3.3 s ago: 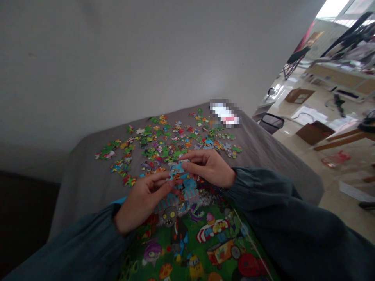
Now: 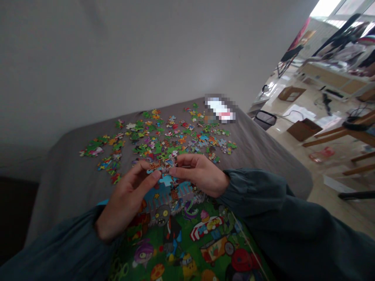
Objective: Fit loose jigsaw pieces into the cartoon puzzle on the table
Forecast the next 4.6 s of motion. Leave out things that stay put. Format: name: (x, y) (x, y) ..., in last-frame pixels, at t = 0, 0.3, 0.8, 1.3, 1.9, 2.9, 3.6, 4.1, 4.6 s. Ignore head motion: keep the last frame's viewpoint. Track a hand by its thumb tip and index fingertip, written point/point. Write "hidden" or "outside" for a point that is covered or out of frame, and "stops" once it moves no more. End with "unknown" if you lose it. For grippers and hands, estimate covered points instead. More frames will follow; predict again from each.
joined blue and brown jigsaw pieces: (161, 169) (162, 168) (162, 168) (160, 172) (169, 175) (168, 175) (166, 178) (166, 185) (161, 175)
left hand: (162, 171)/(157, 177) (163, 175)/(160, 178) (162, 173)/(162, 174) (164, 174)/(157, 176) (175, 183)/(168, 188) (174, 183)/(165, 198) (171, 185)/(166, 195) (168, 190)/(171, 184) (154, 178)/(156, 179)
right hand: (164, 177)/(172, 171) (166, 175)/(173, 174) (162, 179)/(171, 174) (162, 189)/(166, 178) (171, 164)/(175, 157) (166, 175)/(170, 168) (168, 180)/(164, 171) (168, 185)/(161, 181) (178, 157)/(171, 149)

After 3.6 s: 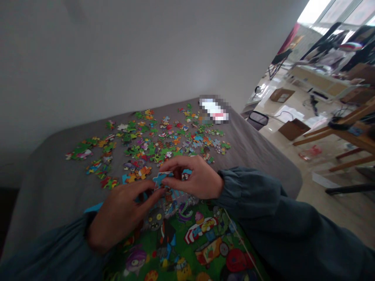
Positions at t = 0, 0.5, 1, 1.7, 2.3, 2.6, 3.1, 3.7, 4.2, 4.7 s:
joined blue and brown jigsaw pieces: (159, 181) (160, 189) (154, 178) (144, 169) (144, 169) (143, 169) (145, 169) (144, 172) stops
gray patterned jigsaw piece: hidden hidden hidden (172, 157) (163, 174) (162, 177) stops
left hand: (165, 189)/(159, 198) (161, 193)/(164, 187) (146, 181)/(149, 183) (147, 167)/(143, 170) (145, 163)/(138, 165) (144, 163)/(136, 163) (154, 175)/(143, 165) (157, 182)/(144, 165) (156, 184)/(144, 165) (153, 182)/(146, 166)
right hand: (161, 183)/(157, 174) (161, 189)/(154, 185) (172, 159)/(164, 151) (168, 165)/(174, 156) (158, 183)/(156, 179) (157, 188)/(160, 182) (154, 190)/(164, 186) (157, 191)/(167, 188) (159, 192)/(165, 189) (162, 183)/(164, 184)

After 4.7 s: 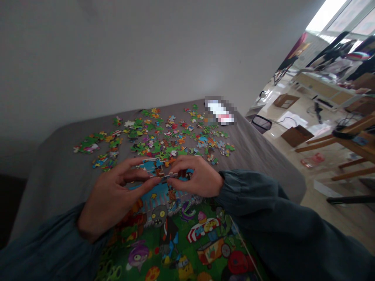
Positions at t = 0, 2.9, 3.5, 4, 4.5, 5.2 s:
blue-gray jigsaw piece: hidden hidden (183, 161) (172, 175) stops
right hand: (167, 180)/(168, 181) (220, 143)/(218, 141) (182, 168)/(177, 164) (166, 183)/(170, 178) (168, 179)/(168, 173) (166, 180)/(167, 172)

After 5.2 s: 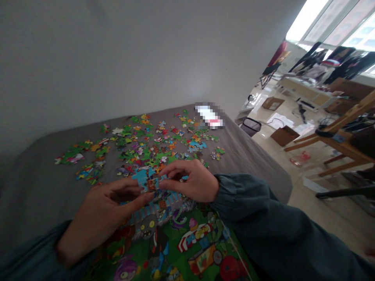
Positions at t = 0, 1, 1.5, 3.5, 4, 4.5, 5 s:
left hand: (152, 194)/(146, 198) (153, 193)/(149, 191) (154, 193)/(150, 192) (152, 196)/(146, 198) (151, 194)/(146, 194) (152, 196)/(147, 197) (151, 195)/(145, 197)
right hand: (154, 189)/(156, 180) (154, 191)/(157, 181) (154, 194)/(158, 183) (156, 195)/(158, 185) stops

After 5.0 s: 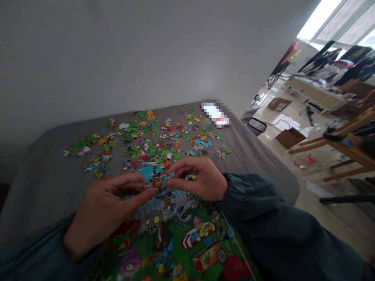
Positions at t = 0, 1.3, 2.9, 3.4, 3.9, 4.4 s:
left hand: (158, 190)/(152, 192) (160, 192)/(152, 195) (163, 191)/(156, 189) (161, 190)/(150, 202) (161, 189)/(152, 200) (160, 184)/(147, 202)
right hand: (161, 193)/(165, 178) (165, 199)/(173, 186) (163, 190)/(162, 181) (164, 188)/(163, 179) (165, 189)/(162, 182) (162, 196)/(157, 178)

